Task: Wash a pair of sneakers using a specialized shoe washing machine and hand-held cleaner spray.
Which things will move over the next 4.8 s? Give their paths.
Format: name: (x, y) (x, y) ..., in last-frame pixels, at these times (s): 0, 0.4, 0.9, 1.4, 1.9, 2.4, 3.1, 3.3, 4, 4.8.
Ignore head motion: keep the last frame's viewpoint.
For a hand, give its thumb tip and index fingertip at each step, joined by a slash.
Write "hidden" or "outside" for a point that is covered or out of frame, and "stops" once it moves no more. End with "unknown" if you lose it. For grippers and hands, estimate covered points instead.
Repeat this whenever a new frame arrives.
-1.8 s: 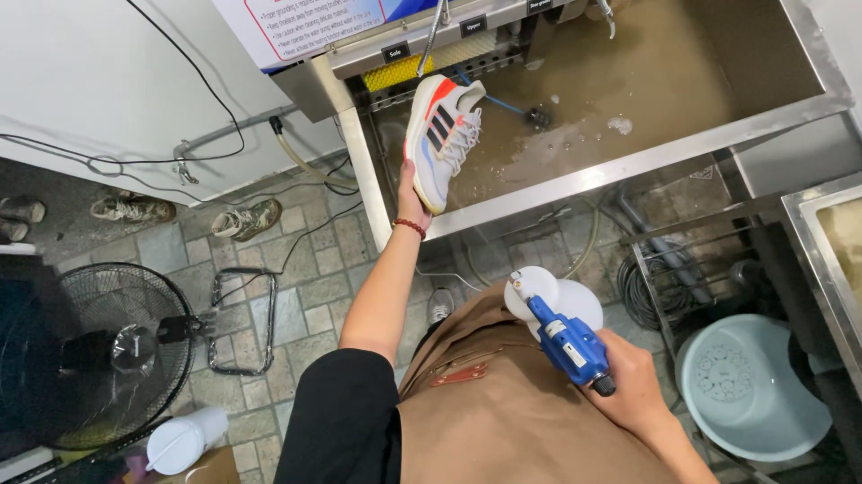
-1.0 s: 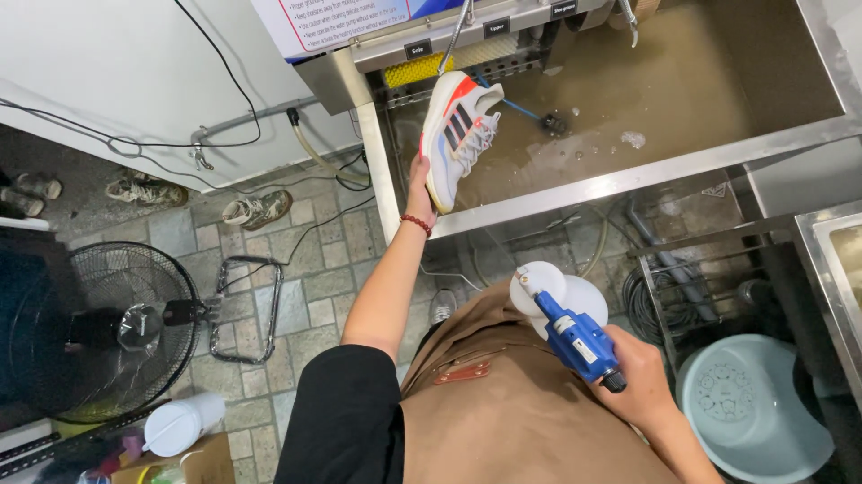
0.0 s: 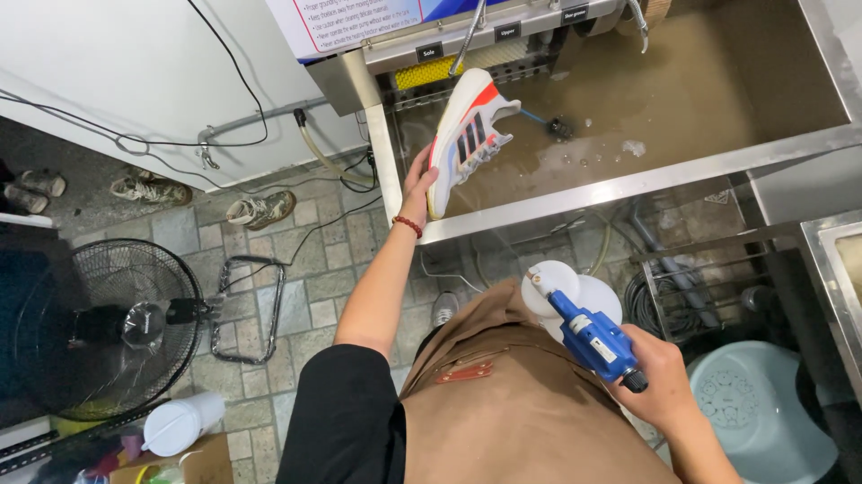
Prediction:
white sneaker with black stripes and orange heel: (466, 140) (466, 138) (473, 142) (477, 140) (481, 143) (470, 127) (475, 122) (477, 123) (472, 123) (466, 126)
blue spray gun with white bottle: (589, 336) (593, 325) (594, 323) (596, 313) (589, 316) (581, 321) (583, 324) (585, 323) (581, 325) (580, 330)
left hand: (436, 170)/(432, 145) (433, 172)/(429, 143) (436, 177)/(435, 146) (438, 178)/(438, 145) (439, 176)/(441, 145) (423, 153)/(435, 137) (420, 146)/(440, 136) (421, 146)/(440, 136) (436, 147)/(438, 128) (424, 144)/(445, 132)
right hand: (607, 369)/(609, 338) (608, 361)/(610, 334) (602, 356)/(607, 329) (601, 351)/(607, 317) (599, 350)/(603, 319) (594, 361)/(600, 326) (602, 359)/(603, 324) (600, 355)/(603, 324) (595, 360)/(602, 332) (601, 365)/(604, 331)

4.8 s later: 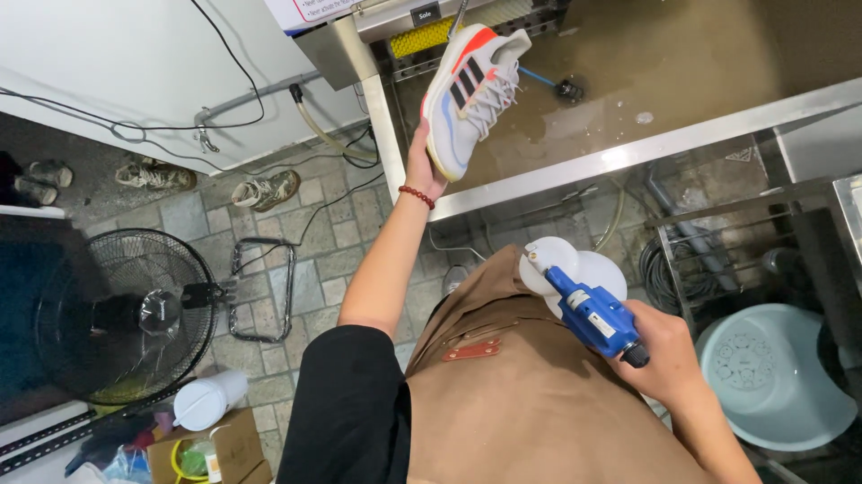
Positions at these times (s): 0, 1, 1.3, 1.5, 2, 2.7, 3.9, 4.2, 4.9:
white sneaker with black stripes and orange heel: (467, 98) (464, 110) (466, 107) (470, 100) (487, 104) (502, 106) (513, 108) (511, 111) (483, 92)
blue spray gun with white bottle: (589, 311) (584, 308) (588, 316) (587, 317) (592, 323) (596, 306) (600, 295) stops
left hand: (424, 118)/(445, 105) (423, 124)/(449, 115) (412, 133)/(444, 121) (412, 135)/(455, 125) (418, 130)/(468, 121) (427, 126)/(461, 120) (437, 141)/(461, 119) (444, 149)/(463, 118) (446, 145)/(441, 107)
right hand: (609, 346)/(613, 312) (602, 344)/(608, 311) (605, 351)/(611, 316) (603, 354)/(608, 315) (617, 358)/(615, 315) (616, 342)/(616, 305) (611, 329)/(618, 297) (612, 324)/(620, 295) (616, 332)/(625, 305)

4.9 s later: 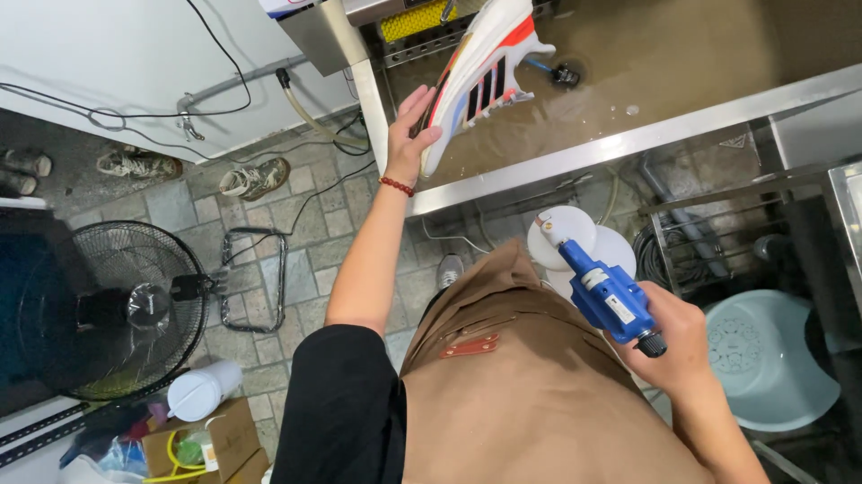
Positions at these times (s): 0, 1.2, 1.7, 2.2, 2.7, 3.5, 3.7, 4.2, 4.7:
white sneaker with black stripes and orange heel: (478, 77) (490, 82) (480, 87) (475, 94) (486, 105) (480, 95) stops
blue spray gun with white bottle: (603, 289) (630, 276) (642, 266) (640, 260) (585, 315) (598, 313) (599, 308) (598, 302) (594, 297)
left hand: (440, 132)/(434, 93) (447, 152)/(441, 106) (443, 156)/(436, 110) (426, 146)/(427, 109) (433, 135)/(479, 130) (432, 127)/(473, 120) (431, 123)/(473, 114) (430, 122)/(468, 110) (426, 126)/(466, 116)
right hand: (614, 325)/(624, 298) (630, 314)/(644, 284) (637, 302)/(650, 278) (626, 295)/(642, 280) (587, 348)/(601, 320) (609, 347)/(616, 314) (612, 342)/(616, 309) (613, 338)/(619, 302) (603, 331)/(613, 297)

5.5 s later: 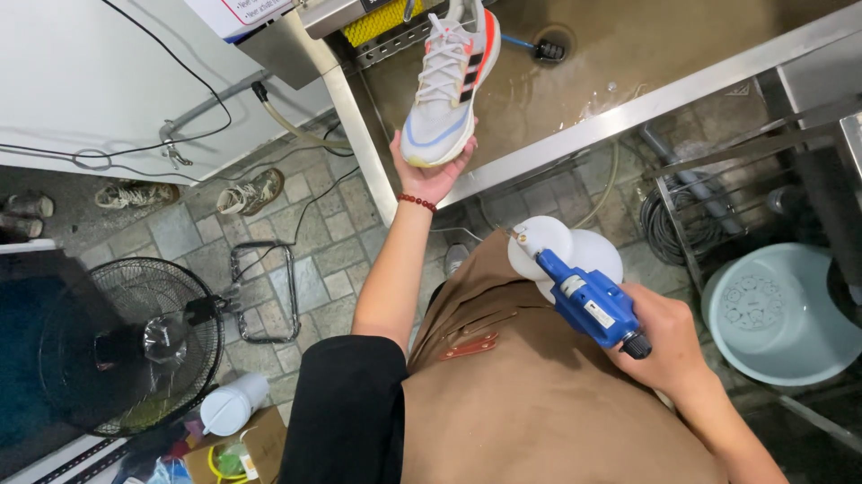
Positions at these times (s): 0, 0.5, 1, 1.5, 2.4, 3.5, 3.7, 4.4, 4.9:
white sneaker with black stripes and orange heel: (448, 83) (459, 97) (404, 73) (463, 27) (526, 115) (478, 76) (478, 95) (491, 105) (512, 55)
blue spray gun with white bottle: (586, 296) (610, 265) (624, 250) (621, 236) (644, 209) (686, 193) (676, 212) (663, 205) (670, 198)
left hand: (395, 127)/(452, 110) (411, 154)/(454, 130) (387, 152)/(377, 98) (465, 54)/(404, 15) (498, 151)/(515, 127) (457, 116)/(453, 94) (453, 109)/(448, 68) (479, 129)/(481, 82) (486, 89)/(493, 24)
right hand: (604, 331)/(608, 294) (608, 307)/(621, 282) (619, 294)/(632, 275) (621, 281)/(632, 267) (639, 256)/(650, 245) (668, 239)/(675, 218) (666, 252)/(671, 238) (643, 238)/(651, 224) (650, 228)/(657, 213)

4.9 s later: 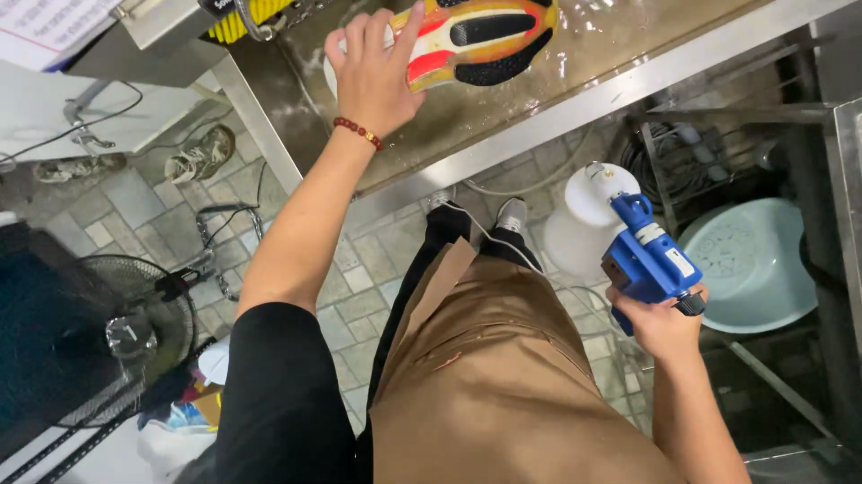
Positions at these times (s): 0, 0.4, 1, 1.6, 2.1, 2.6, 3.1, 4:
white sneaker with black stripes and orange heel: (451, 43) (433, 45) (407, 47) (370, 42) (400, 87) (319, 66) (343, 91) (371, 113)
blue spray gun with white bottle: (641, 255) (661, 275) (651, 305) (610, 315) (625, 324) (669, 317) (614, 289) (511, 363)
right hand: (612, 290)/(623, 272) (616, 304)/(631, 290) (611, 333)/(630, 314) (586, 358)/(598, 347) (608, 359)/(623, 336) (626, 354)/(639, 342) (585, 334)/(603, 325) (513, 401)/(527, 377)

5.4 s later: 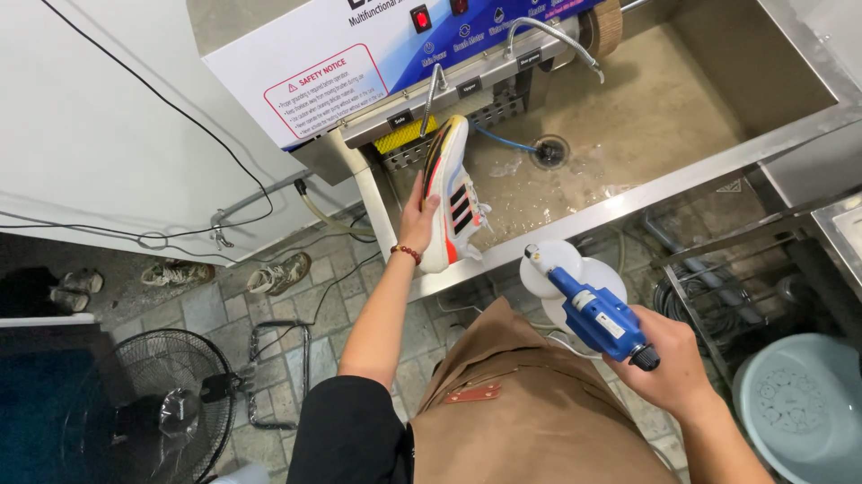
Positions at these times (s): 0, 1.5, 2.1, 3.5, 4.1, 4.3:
blue spray gun with white bottle: (593, 312) (820, 273) (670, 319) (640, 300) (626, 293) (623, 291)
right hand: (606, 347)/(614, 315) (752, 320)/(752, 294) (655, 358)/(657, 331) (636, 340)/(642, 310) (626, 328)/(636, 299) (622, 325)/(632, 298)

